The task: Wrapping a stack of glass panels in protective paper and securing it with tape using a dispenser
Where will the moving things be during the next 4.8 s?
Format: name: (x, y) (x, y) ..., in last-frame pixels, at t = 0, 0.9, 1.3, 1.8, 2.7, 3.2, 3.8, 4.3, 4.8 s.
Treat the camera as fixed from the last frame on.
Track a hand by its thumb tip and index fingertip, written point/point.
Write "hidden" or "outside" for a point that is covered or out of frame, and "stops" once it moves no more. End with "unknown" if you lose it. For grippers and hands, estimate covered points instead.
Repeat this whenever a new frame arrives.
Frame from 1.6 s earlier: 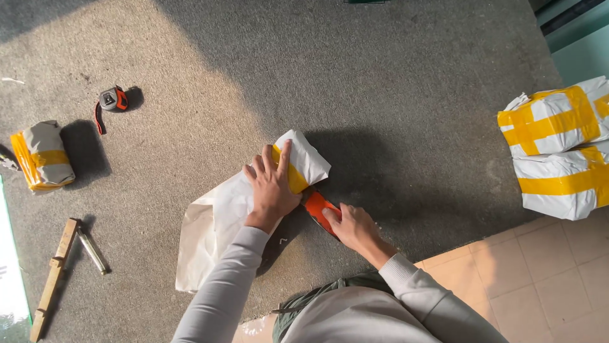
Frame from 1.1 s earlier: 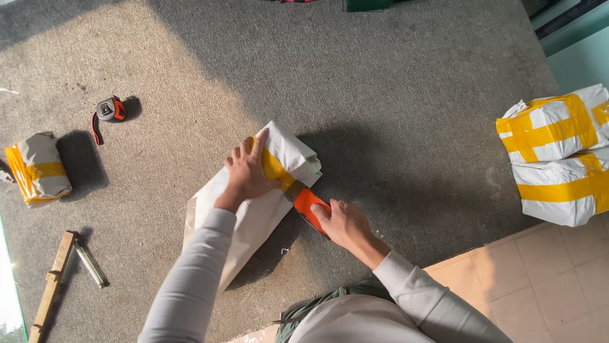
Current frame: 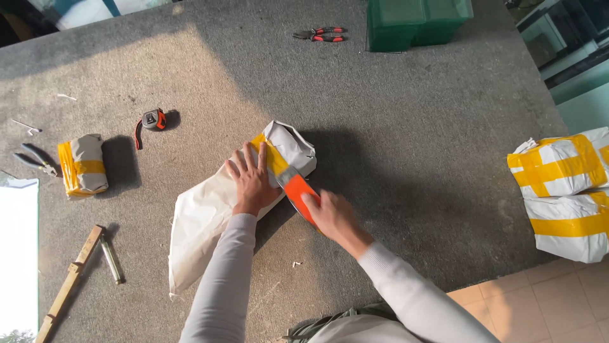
white paper-wrapped stack of glass panels: (259, 173) (253, 172) (248, 164) (237, 155) (218, 148) (218, 149) (220, 148) (217, 147) (222, 138)
orange tape dispenser with yellow tape: (303, 197) (309, 201) (308, 200) (296, 182) (275, 154) (312, 193) (309, 168) (358, 147) (374, 125)
left hand: (276, 194)/(261, 143) (276, 188)/(259, 137) (270, 183)/(253, 130) (249, 153)/(242, 110) (244, 161)/(237, 111) (249, 161)/(236, 109) (262, 145)/(236, 111) (259, 144)/(234, 108) (260, 140)/(237, 100)
right hand: (302, 199)/(318, 212) (306, 201)/(321, 213) (305, 191)/(319, 206) (293, 169)/(305, 187) (269, 148)/(284, 165) (306, 185)/(316, 201) (280, 156)/(294, 154) (324, 161)/(332, 161) (276, 131)/(266, 138)

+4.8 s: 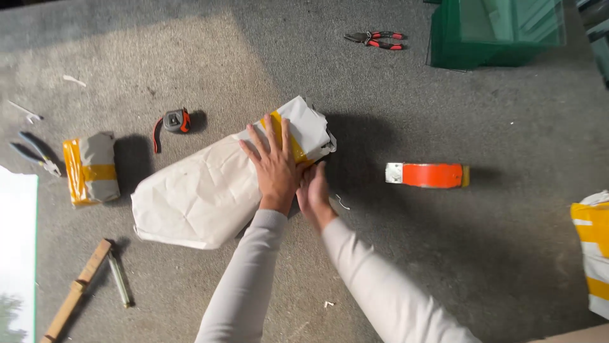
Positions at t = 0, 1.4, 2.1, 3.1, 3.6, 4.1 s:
white paper-wrapped stack of glass panels: (259, 162) (268, 173) (301, 212) (379, 309) (404, 307) (403, 319)
left hand: (303, 168)/(283, 121) (255, 138)/(268, 130) (300, 156)/(289, 161) (383, 263)/(373, 270) (384, 265)/(378, 265) (405, 282)/(381, 272)
right hand: (322, 159)/(306, 162) (314, 173)/(305, 174) (352, 195)/(341, 196) (422, 278)/(406, 278) (449, 289)/(433, 283) (453, 263)/(419, 261)

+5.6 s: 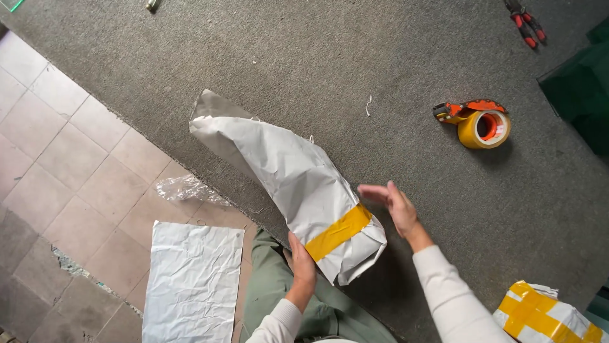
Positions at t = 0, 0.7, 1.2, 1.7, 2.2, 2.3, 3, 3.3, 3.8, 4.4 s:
white paper-wrapped stack of glass panels: (322, 212) (340, 202) (351, 193) (365, 177) (384, 160) (384, 162) (378, 166) (377, 166) (369, 180) (378, 172)
left hand: (294, 238)/(303, 230) (312, 219)/(312, 217) (327, 213)/(327, 220) (369, 207)/(355, 203) (377, 169)/(337, 163) (379, 155)/(336, 153) (372, 168)/(365, 144) (365, 189)/(348, 154) (354, 195)/(341, 178) (331, 193)/(336, 195)
right hand: (389, 182)/(360, 190) (362, 196)/(360, 184) (378, 187)/(369, 182) (396, 161)/(390, 161) (390, 142)/(390, 139) (375, 139)/(379, 134) (337, 133)/(343, 135) (325, 130)/(337, 134) (316, 175)/(340, 168) (391, 158)/(397, 129)

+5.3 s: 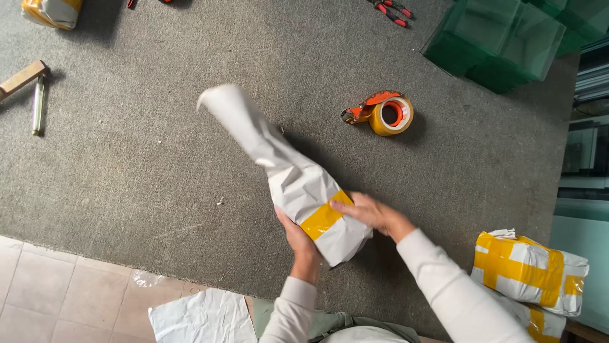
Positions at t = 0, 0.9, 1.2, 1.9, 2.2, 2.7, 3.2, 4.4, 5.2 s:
left hand: (280, 194)/(297, 206) (303, 177)/(294, 161) (301, 170)/(302, 158) (324, 206)/(307, 166) (315, 205)/(311, 174) (302, 136)/(287, 140) (287, 177)/(276, 163) (296, 204)/(279, 192) (309, 188)/(300, 171)
right hand: (323, 203)/(329, 205) (303, 146)/(319, 136) (313, 166)/(308, 163) (325, 183)/(326, 190) (319, 158)/(315, 152) (315, 122)/(315, 124) (326, 153)/(332, 138) (274, 188)/(285, 175) (306, 178)/(299, 177)

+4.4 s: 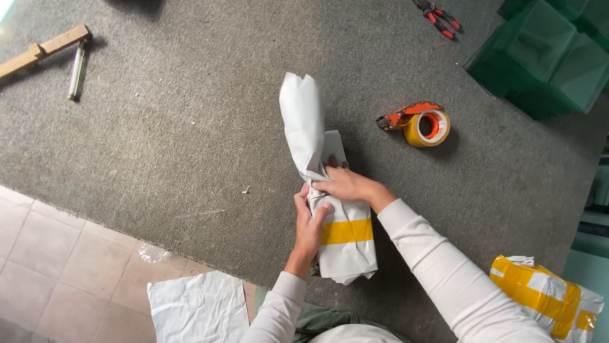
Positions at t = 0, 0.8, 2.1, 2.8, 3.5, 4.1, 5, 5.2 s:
white paper-wrapped stack of glass panels: (340, 210) (341, 210) (348, 213) (356, 223) (355, 230) (347, 232) (346, 267) (345, 267)
left hand: (330, 204)/(311, 189) (343, 190)/(334, 171) (350, 193)/(334, 194) (343, 216)/(350, 188) (335, 202)/(359, 189) (368, 181)/(359, 185) (358, 289)/(360, 246) (360, 287)/(353, 245)
right hand: (309, 186)/(317, 173) (341, 179)/(333, 177) (341, 144)/(328, 152) (354, 188)/(333, 177) (371, 254)/(353, 243) (367, 264)/(362, 261) (361, 302)/(362, 294) (396, 269)/(393, 266)

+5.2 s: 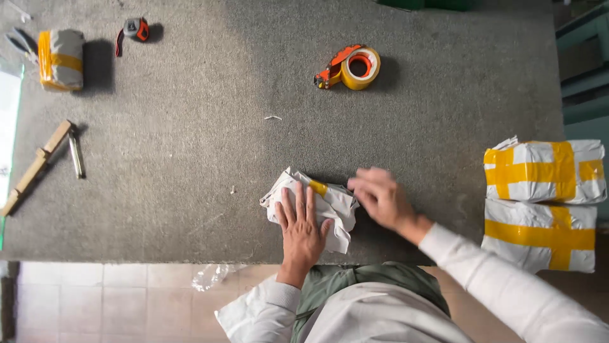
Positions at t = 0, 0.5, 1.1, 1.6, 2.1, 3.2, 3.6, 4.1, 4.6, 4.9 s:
white paper-wrapped stack of glass panels: (312, 209) (308, 210) (306, 212) (308, 212) (308, 213) (292, 222) (300, 215) (302, 215) (307, 208) (313, 209)
orange tape dispenser with yellow tape: (351, 68) (349, 67) (376, 142) (380, 156) (384, 184) (301, 199) (310, 202) (419, 245) (394, 241) (385, 233)
left hand: (333, 220)/(310, 188) (324, 223)/(317, 205) (304, 223)/(307, 208) (307, 224)/(297, 201) (308, 223)/(290, 199) (292, 216)/(250, 193) (292, 212)/(276, 190) (289, 214)/(276, 192) (298, 210)/(309, 199) (345, 231)/(325, 205)
right hand: (351, 190)/(351, 190) (351, 91)/(356, 74) (384, 166)/(388, 154) (382, 150)/(359, 130) (381, 194)/(390, 183) (293, 203)/(302, 197) (298, 204)/(310, 202) (427, 242)/(458, 251) (397, 242)/(427, 252) (384, 235)/(413, 243)

